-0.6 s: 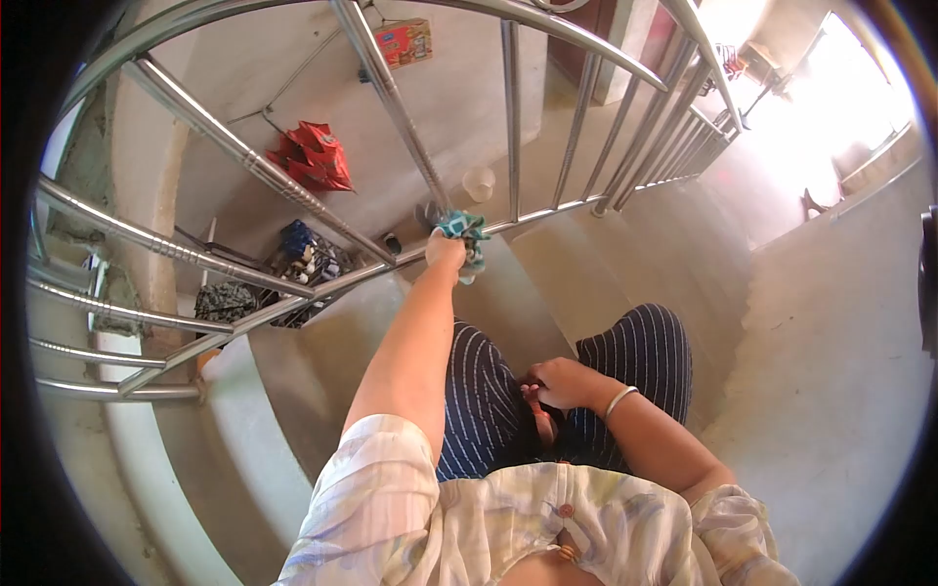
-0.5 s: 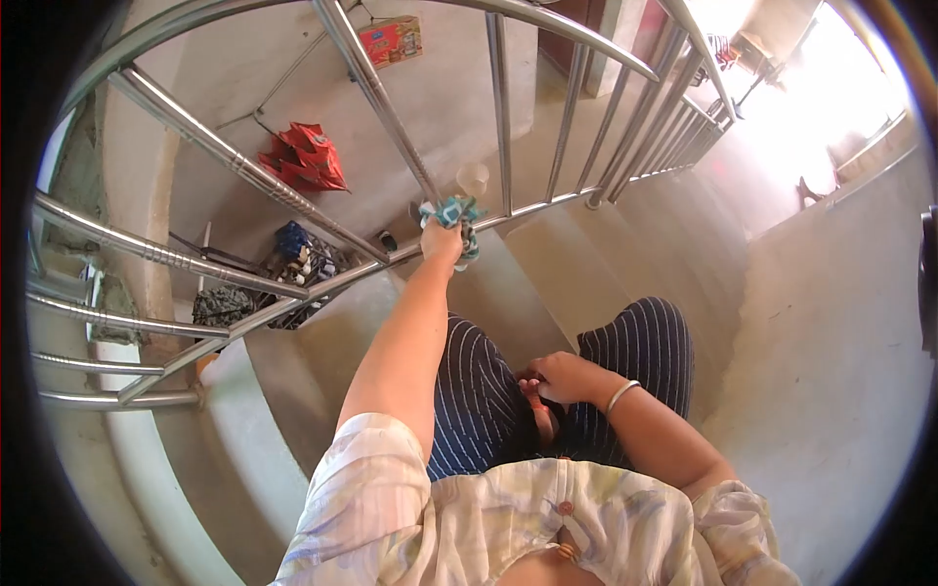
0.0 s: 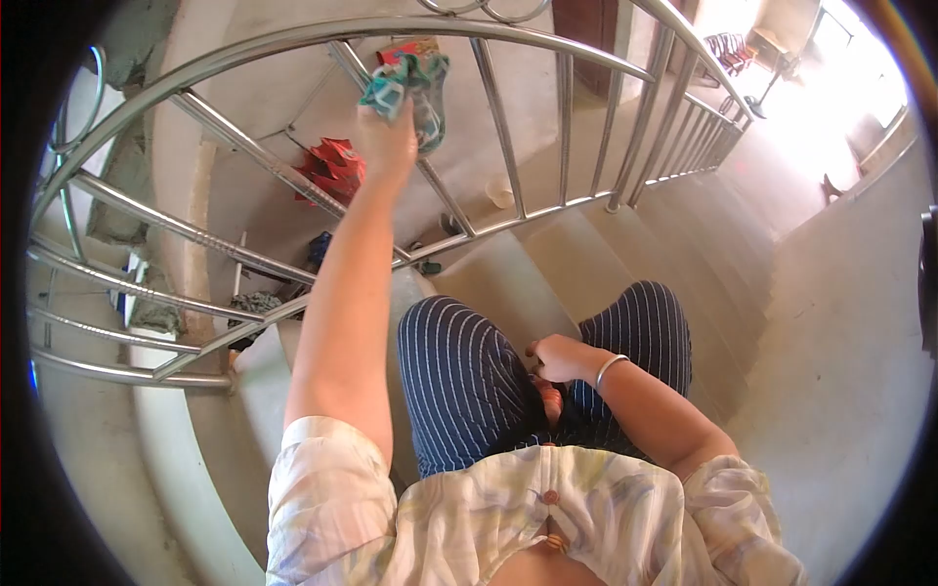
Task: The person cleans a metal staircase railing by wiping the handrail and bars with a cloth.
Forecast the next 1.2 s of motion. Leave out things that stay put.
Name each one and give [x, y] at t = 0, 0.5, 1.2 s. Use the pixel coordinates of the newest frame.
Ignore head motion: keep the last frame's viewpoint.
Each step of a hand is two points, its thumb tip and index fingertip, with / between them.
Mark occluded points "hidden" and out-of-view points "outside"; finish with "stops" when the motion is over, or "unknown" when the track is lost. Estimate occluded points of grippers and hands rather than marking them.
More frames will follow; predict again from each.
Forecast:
teal patterned cleaning cloth: [410, 97] [428, 132] [498, 198]
left hand: [406, 98]/[393, 92] [425, 130]/[413, 126] [496, 195]/[485, 196]
right hand: [542, 368]/[533, 357] [514, 366]/[503, 351] [541, 340]/[532, 330]

